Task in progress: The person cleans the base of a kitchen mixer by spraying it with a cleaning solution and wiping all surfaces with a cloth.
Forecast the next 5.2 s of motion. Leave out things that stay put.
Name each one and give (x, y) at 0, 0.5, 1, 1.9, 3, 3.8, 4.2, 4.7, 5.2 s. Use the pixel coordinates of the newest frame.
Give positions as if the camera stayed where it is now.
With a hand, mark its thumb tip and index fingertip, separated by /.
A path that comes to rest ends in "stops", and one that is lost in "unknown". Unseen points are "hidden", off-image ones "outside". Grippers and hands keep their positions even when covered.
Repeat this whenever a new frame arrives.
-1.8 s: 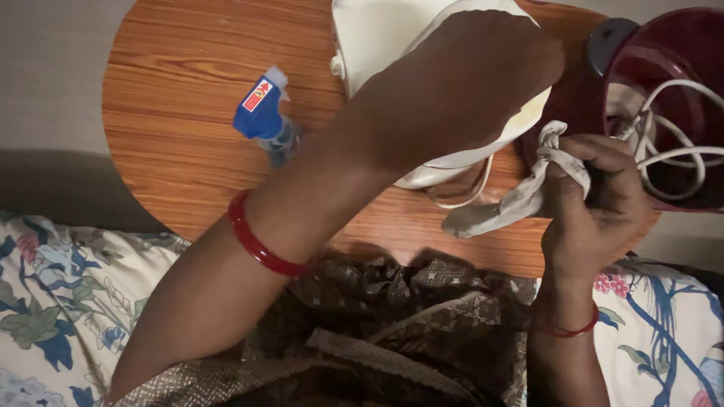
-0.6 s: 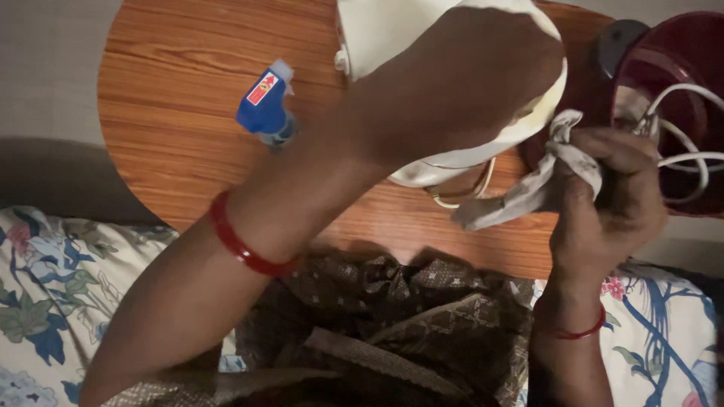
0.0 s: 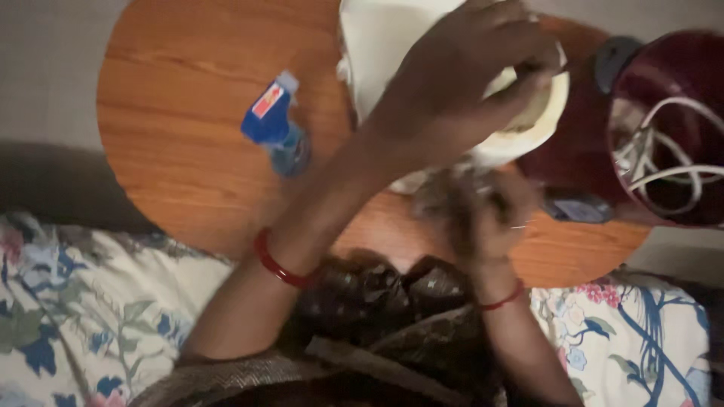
white mixer base: (452, 90) (443, 95) (443, 97) (451, 114) (435, 107) (439, 104) (438, 70) (421, 81) (432, 85)
white cleaning cloth: (452, 192) (415, 213) (401, 212) (410, 227) (460, 196) (453, 210) (412, 193) (443, 199) (426, 200)
left hand: (534, 87)/(537, 67) (459, 75)/(483, 27) (467, 60)/(492, 2) outside/(515, 5) (579, 32)/(533, 44) (560, 39)/(520, 52) (564, 1)/outside (569, 18)/(524, 16) (563, 19)/(514, 26)
right hand: (459, 185)/(468, 175) (431, 206)/(437, 201) (417, 190)/(417, 171) (417, 197)/(419, 189) (486, 197)/(493, 175) (485, 184)/(493, 177) (426, 192)/(429, 175) (485, 171)/(491, 169) (482, 156)/(491, 139)

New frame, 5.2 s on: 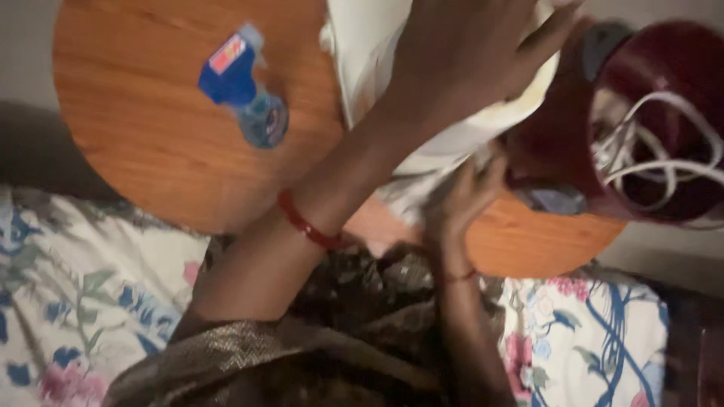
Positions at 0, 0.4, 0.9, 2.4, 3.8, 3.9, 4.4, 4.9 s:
white mixer base: (430, 79) (424, 82) (421, 51) (418, 87) (424, 75) (421, 85) (451, 74) (416, 60)
white cleaning cloth: (416, 194) (418, 205) (447, 143) (375, 228) (379, 210) (376, 224) (406, 190) (399, 193)
left hand: (565, 20)/(515, 24) (554, 34)/(523, 18) (529, 14)/(498, 3) (531, 125)/(535, 77) (517, 109)/(529, 66) (508, 117)/(516, 74) (411, 194)/(411, 152) (515, 100)/(499, 79)
right hand: (474, 153)/(484, 137) (475, 160)/(478, 145) (469, 178)/(479, 164) (387, 189)/(392, 185) (391, 198)/(385, 183) (390, 207)/(386, 192) (417, 186)/(432, 179) (416, 183)/(428, 170)

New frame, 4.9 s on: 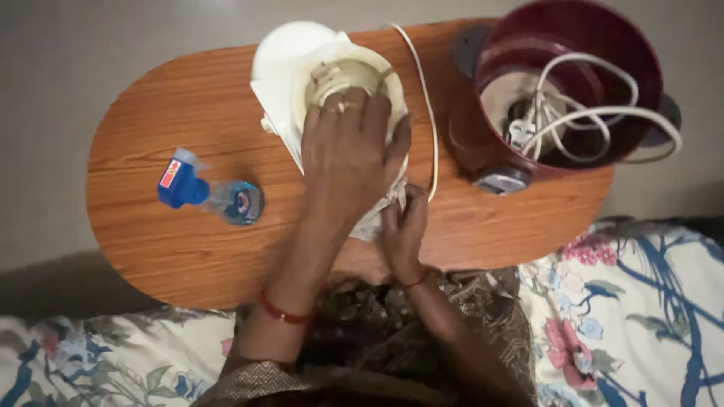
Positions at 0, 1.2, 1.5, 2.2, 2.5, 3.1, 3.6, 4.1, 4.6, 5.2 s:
white mixer base: (334, 107) (350, 127) (373, 143) (358, 121) (359, 126) (359, 125) (352, 105) (349, 103) (340, 120) (330, 118)
white cleaning cloth: (379, 213) (379, 265) (397, 251) (391, 237) (416, 137) (403, 141) (404, 137) (412, 163) (413, 203) (459, 144)
left hand: (406, 115)/(385, 104) (340, 152)/(335, 158) (357, 184)/(353, 185) (382, 159)/(365, 165) (359, 173)/(350, 175) (351, 182)/(346, 179) (360, 167)/(344, 166) (355, 175)/(349, 168) (322, 184)/(319, 184) (327, 192)/(321, 183)
right hand: (391, 200)/(399, 186) (401, 265)/(389, 248) (419, 224)/(425, 207) (404, 208)/(411, 192) (421, 136)/(423, 122) (408, 144)/(405, 123) (403, 145)/(402, 119) (420, 164)/(414, 143) (406, 170)/(407, 172) (387, 144)/(391, 139)

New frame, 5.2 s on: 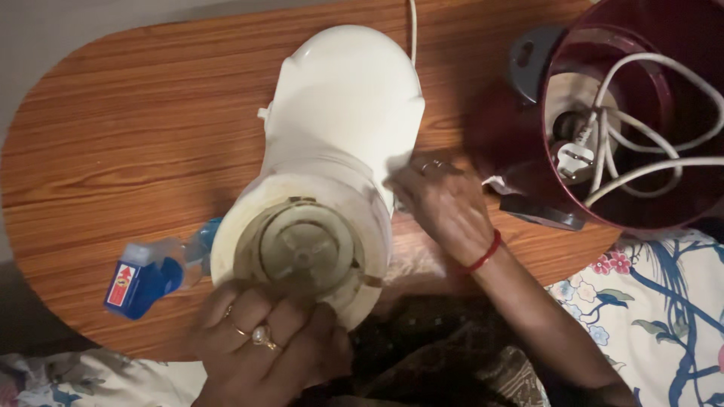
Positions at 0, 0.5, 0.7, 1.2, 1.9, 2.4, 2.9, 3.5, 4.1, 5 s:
white mixer base: (322, 187) (321, 178) (330, 179) (331, 194) (339, 216) (336, 223) (338, 193) (335, 198) (359, 228) (343, 227)
white cleaning cloth: (481, 183) (481, 163) (484, 161) (484, 190) (486, 196) (488, 196) (416, 173) (436, 178) (410, 210) (400, 278)
left hand: (330, 314)/(322, 310) (333, 300)/(325, 298) (334, 304)/(327, 298) (331, 312)/(325, 309) (332, 315)/(320, 322) (330, 318)/(319, 324) (330, 308)/(328, 311) (337, 310)/(337, 312) (339, 317)/(333, 318) (349, 300)/(328, 272)
right hand: (392, 184)/(396, 177) (394, 179)/(394, 174) (401, 180)/(400, 174) (396, 187)/(408, 189) (403, 192)/(409, 194) (394, 191)/(409, 192) (409, 206)/(397, 184) (403, 201)/(394, 187) (413, 222)/(408, 200) (400, 263)/(402, 252)

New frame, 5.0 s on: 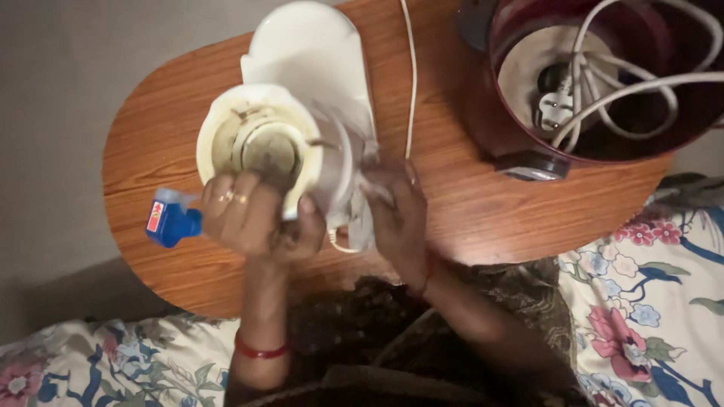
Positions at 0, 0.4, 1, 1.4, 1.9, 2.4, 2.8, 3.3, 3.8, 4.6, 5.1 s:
white mixer base: (294, 124) (294, 117) (292, 127) (296, 132) (420, 63) (357, 124) (358, 110) (358, 110) (358, 110) (358, 110) (360, 103)
white cleaning cloth: (366, 198) (366, 160) (280, 165) (277, 166) (504, 85) (393, 137) (329, 185) (317, 233) (326, 221) (347, 233) (306, 190)
blue spray bottle: (175, 217) (175, 217) (175, 217) (166, 223) (198, 255) (261, 233) (167, 212) (201, 196) (199, 198) (115, 227) (115, 227)
left hand: (300, 182)/(288, 169) (314, 161)/(298, 161) (211, 221)/(143, 208) (222, 207)/(168, 175) (239, 247)/(218, 215) (293, 226)/(285, 207) (195, 200)/(173, 181) (220, 189)/(192, 179) (224, 196)/(190, 185) (247, 206)/(186, 168) (310, 36)/(277, 20)
right hand: (367, 186)/(366, 173) (374, 144)/(370, 127) (284, 162)/(274, 145) (253, 159)/(259, 141) outside (372, 115)/(383, 98) (330, 188)/(309, 170) (304, 216)/(283, 182) (313, 191)/(301, 168) (365, 216)/(336, 217) (305, 222)/(324, 153)

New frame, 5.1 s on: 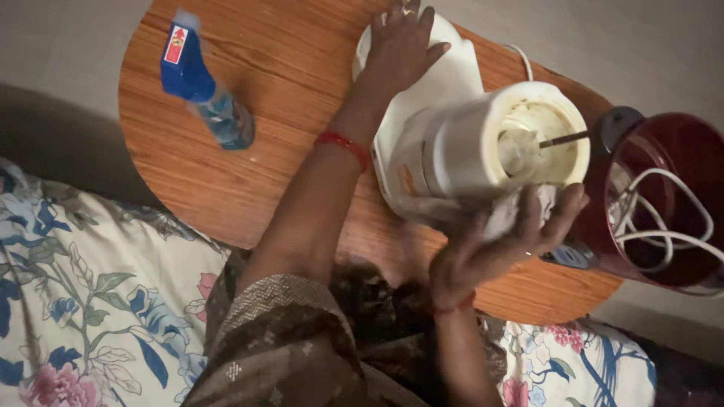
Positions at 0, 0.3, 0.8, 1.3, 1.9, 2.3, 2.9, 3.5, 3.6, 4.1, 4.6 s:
white mixer base: (458, 130) (448, 139) (463, 153) (469, 154) (476, 150) (475, 149) (465, 147) (462, 151) (464, 148) (462, 151) (463, 154)
white cleaning cloth: (503, 215) (505, 224) (576, 197) (438, 217) (408, 159) (411, 181) (412, 205) (375, 182) (397, 193) (373, 204) (400, 169)
left hand: (447, 45)/(427, 9) (427, 66)/(398, 12) (380, 174)/(321, 124) (363, 124)/(353, 95) (344, 115)/(343, 93) (342, 116)/(341, 92) (335, 118)/(340, 96) (306, 115)/(331, 90) (308, 115)/(329, 90) (272, 115)/(303, 83) (286, 123)/(310, 90)
right hand: (492, 243)/(542, 195) (517, 216)/(530, 194) (614, 189)/(632, 154) (436, 226)/(437, 210) (397, 162)/(394, 142) (406, 185)/(406, 170) (410, 217)/(409, 198) (359, 214)/(353, 195) (380, 208)/(385, 188) (325, 197)/(309, 167) (353, 119)/(352, 87)

